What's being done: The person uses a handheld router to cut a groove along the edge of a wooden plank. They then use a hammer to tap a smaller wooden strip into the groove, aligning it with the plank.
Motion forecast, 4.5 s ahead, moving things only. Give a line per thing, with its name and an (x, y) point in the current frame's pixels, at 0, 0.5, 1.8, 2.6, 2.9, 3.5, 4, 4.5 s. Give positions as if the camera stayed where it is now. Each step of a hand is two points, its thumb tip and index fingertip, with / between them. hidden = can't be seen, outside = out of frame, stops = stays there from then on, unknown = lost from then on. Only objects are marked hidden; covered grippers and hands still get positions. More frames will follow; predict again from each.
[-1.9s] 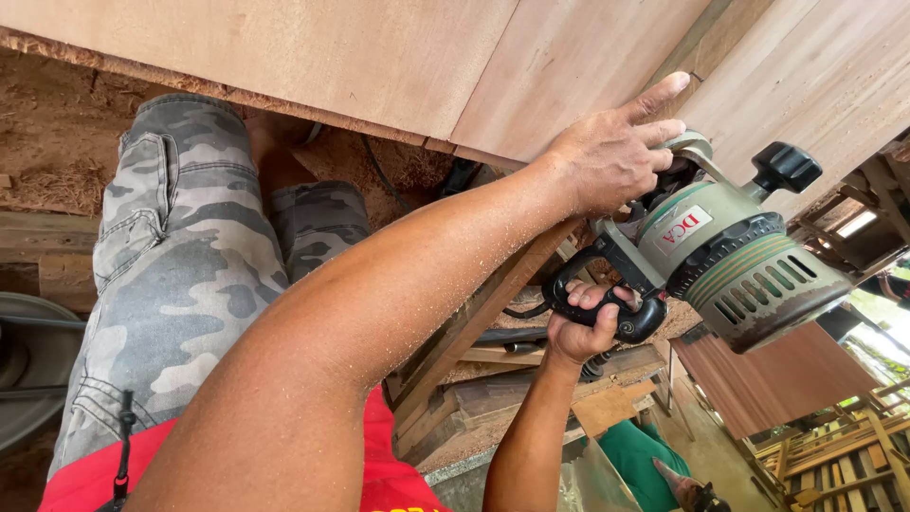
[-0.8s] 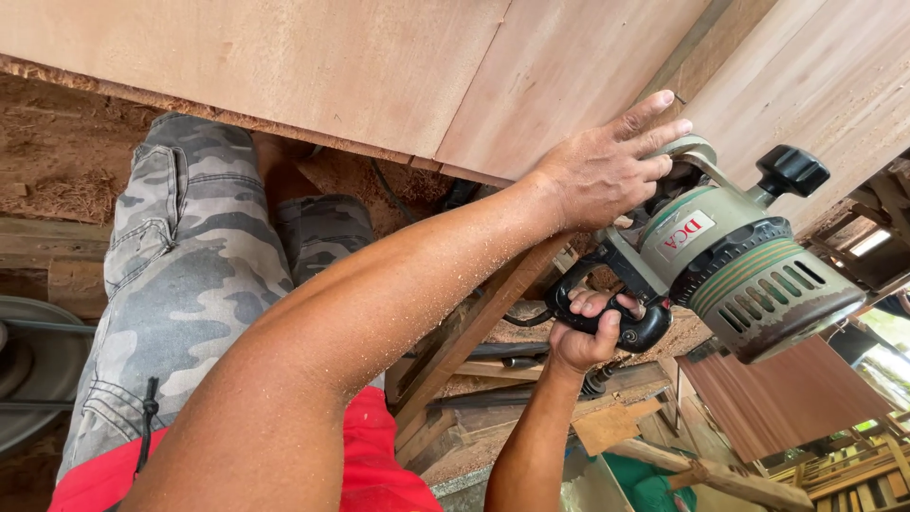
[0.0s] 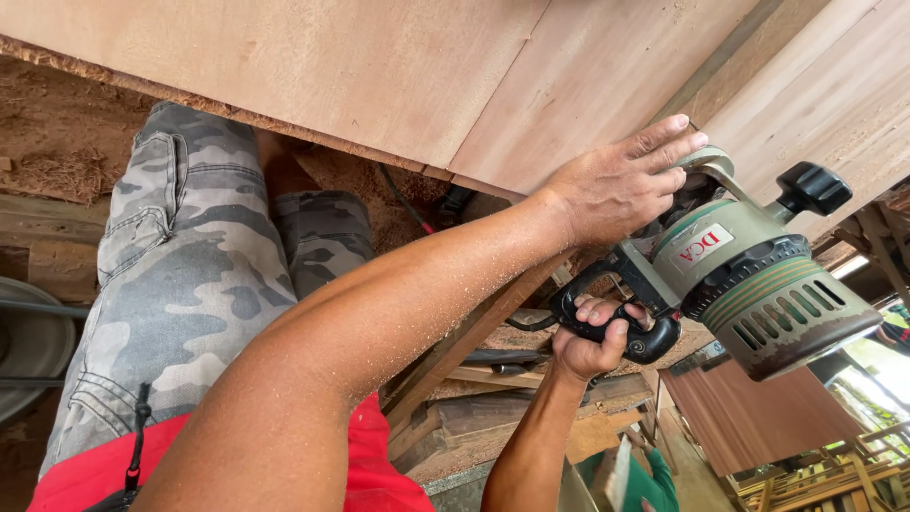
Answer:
green DCA router with black handle: (729, 266) (733, 259) (764, 234) (776, 230) (777, 232) (788, 224) (794, 220) (781, 218)
left hand: (652, 199)/(653, 185) (656, 194)/(653, 183) (658, 201)/(678, 175) (573, 102)/(593, 86) (562, 35)/outside outside (707, 67)/outside (683, 103)/(700, 77)
right hand: (625, 325)/(631, 310) (625, 319)/(633, 306) (643, 297)/(657, 286) (656, 294)/(669, 281) (658, 295)/(669, 283) (667, 290)/(678, 278) (672, 284)/(681, 270) (669, 277)/(679, 265)

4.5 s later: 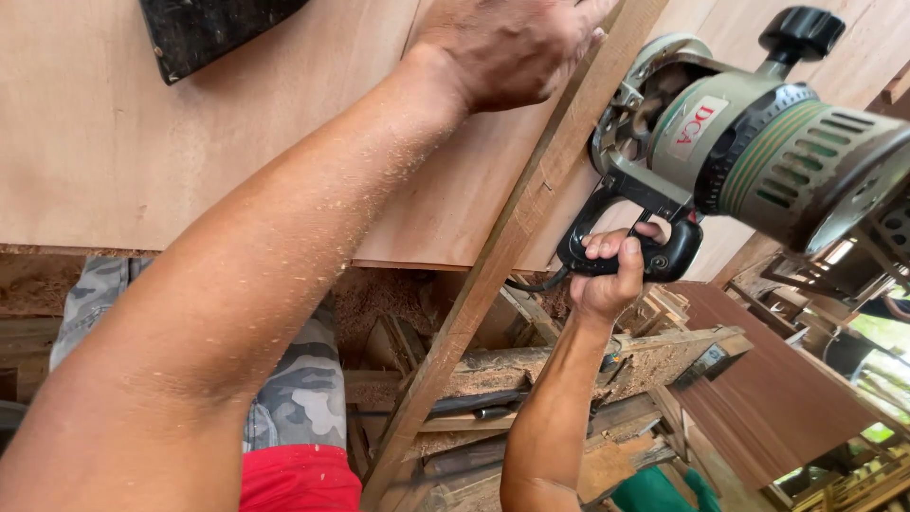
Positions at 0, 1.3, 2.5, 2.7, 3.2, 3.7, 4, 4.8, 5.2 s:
green DCA router with black handle: (732, 149) (767, 114) (793, 47) (803, 39) (826, 13) outside outside outside outside
left hand: (591, 34)/(601, 4) (522, 375)/(524, 354) (520, 421)/(525, 411) (519, 411)/(496, 424) (556, 395)/(541, 396) (594, 246)/(606, 238) (596, 165)/(577, 154) (619, 145)/(641, 82) (627, 128)/(668, 54)
right hand: (635, 239)/(643, 225) (660, 212)/(671, 196) (693, 163)/(703, 148) (699, 153)/(712, 137) (723, 125)/(734, 109) (730, 112)/(741, 95) (734, 103)/(746, 87) (771, 56)/(781, 39) (798, 27)/(806, 12)

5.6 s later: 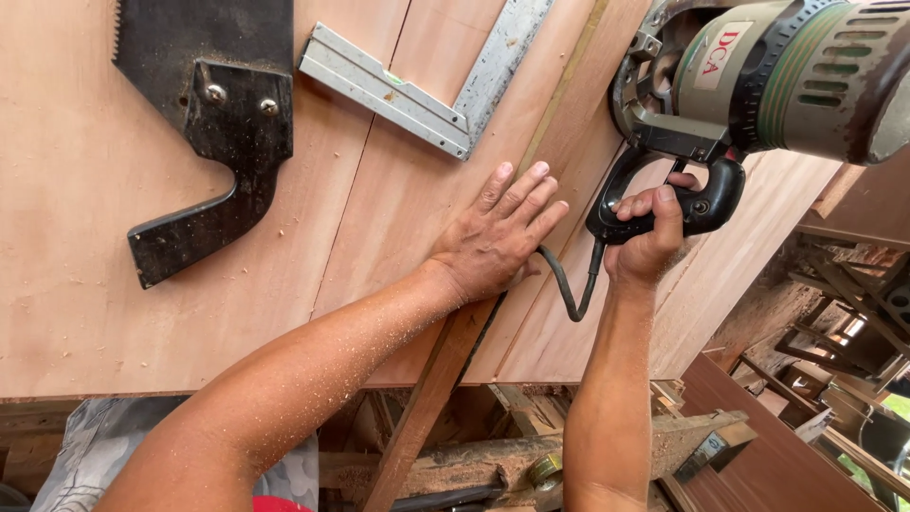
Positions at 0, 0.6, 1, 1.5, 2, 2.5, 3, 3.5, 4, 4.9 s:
green DCA router with black handle: (749, 85) (778, 58) (797, 29) outside outside outside outside outside outside outside
right hand: (664, 190)/(673, 176) (684, 163)/(695, 150) (697, 143)/(707, 129) (718, 115)/(725, 103) (740, 86)/(747, 72) (767, 56)/(773, 46) (789, 35)/(796, 24) outside outside outside

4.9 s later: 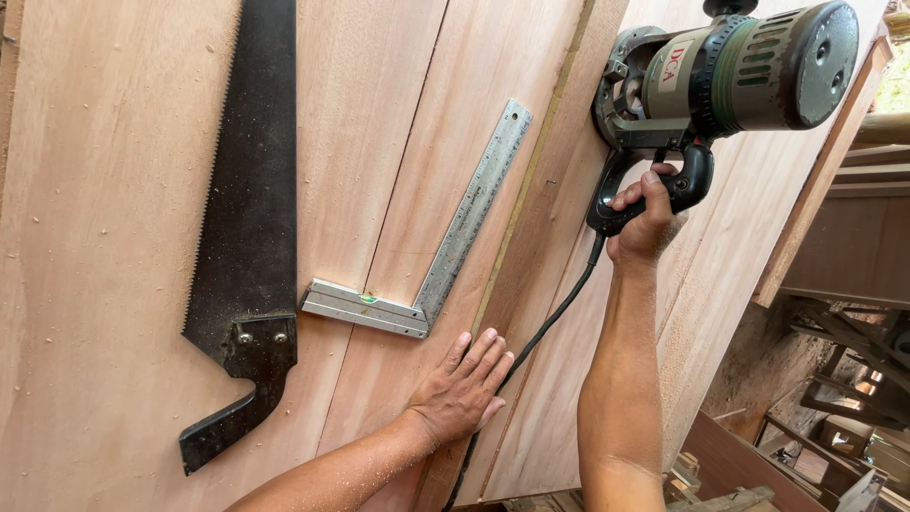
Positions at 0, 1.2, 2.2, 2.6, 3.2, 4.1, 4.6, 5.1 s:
green DCA router with black handle: (701, 88) (724, 49) (749, 7) outside outside outside outside outside
left hand: (503, 404)/(507, 353) outside (498, 1)/outside (496, 5)/outside outside outside outside outside
right hand: (649, 177)/(653, 166) (664, 142)/(669, 133) (688, 98)/(692, 91) (695, 73)/(699, 67) (710, 23)/(713, 19) outside outside outside

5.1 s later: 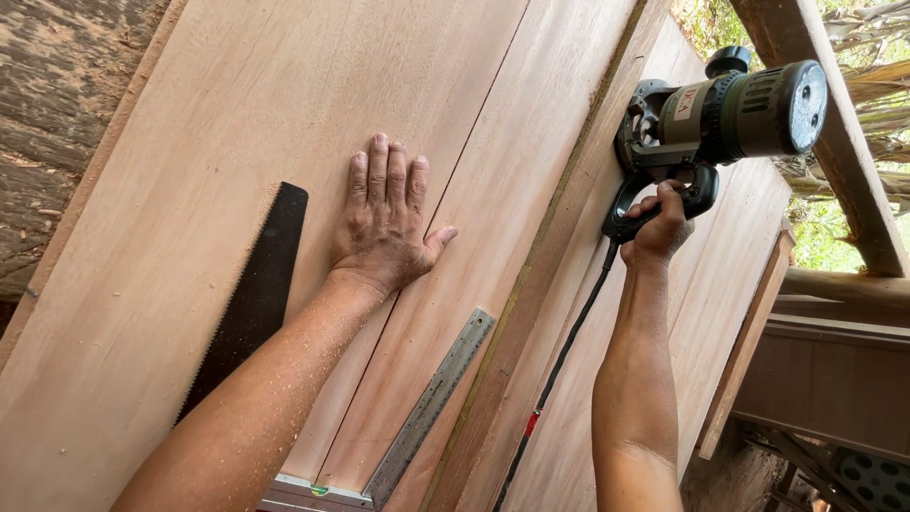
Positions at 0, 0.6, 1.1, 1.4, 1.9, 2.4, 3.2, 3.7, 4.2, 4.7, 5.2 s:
green DCA router with black handle: (707, 124) (711, 93) (720, 75) (724, 61) (723, 58) (720, 52) (716, 45) (719, 38) (724, 34) stops
right hand: (665, 185)/(664, 181) (670, 157)/(671, 152) (679, 138)/(680, 135) (682, 124)/(684, 121) (688, 106)/(689, 104) (695, 95)/(695, 92) (699, 79)/(701, 77) (701, 77)/(703, 73) stops

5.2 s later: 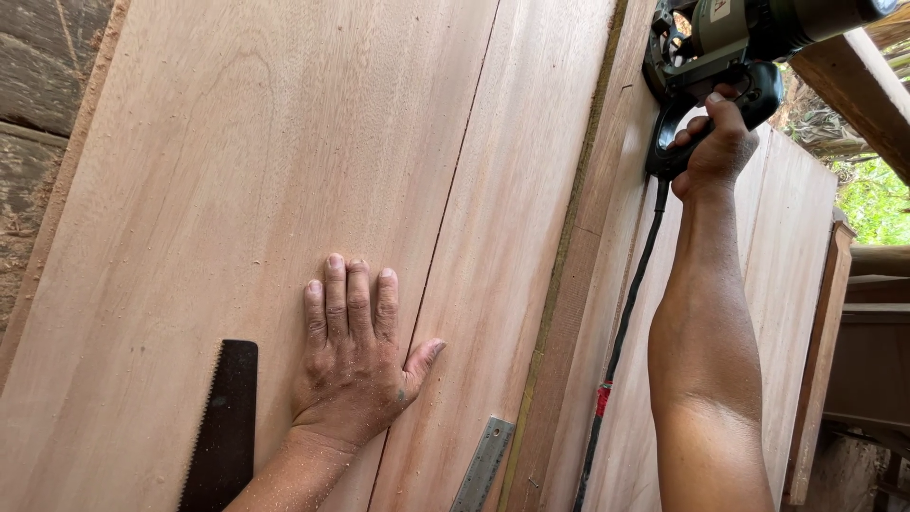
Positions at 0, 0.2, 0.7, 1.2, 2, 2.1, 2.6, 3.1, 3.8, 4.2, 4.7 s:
green DCA router with black handle: (737, 43) (737, 43) (736, 43) (737, 45) (735, 46) (735, 44) (761, 49) (732, 362) outside outside outside
left hand: (438, 345)/(381, 274) (438, 344)/(381, 272) (438, 344)/(382, 272) (440, 344)/(383, 273) (439, 343)/(383, 273) (439, 344)/(383, 273) (439, 347)/(383, 275) (432, 373)/(375, 295) (460, 454)/(406, 380) outside outside
right hand: (713, 98)/(714, 89) (713, 97)/(714, 88) (715, 97)/(714, 89) (713, 96)/(713, 88) (713, 97)/(714, 88) (712, 98)/(716, 88) (714, 107)/(717, 107) (703, 450)/(704, 441) outside outside outside

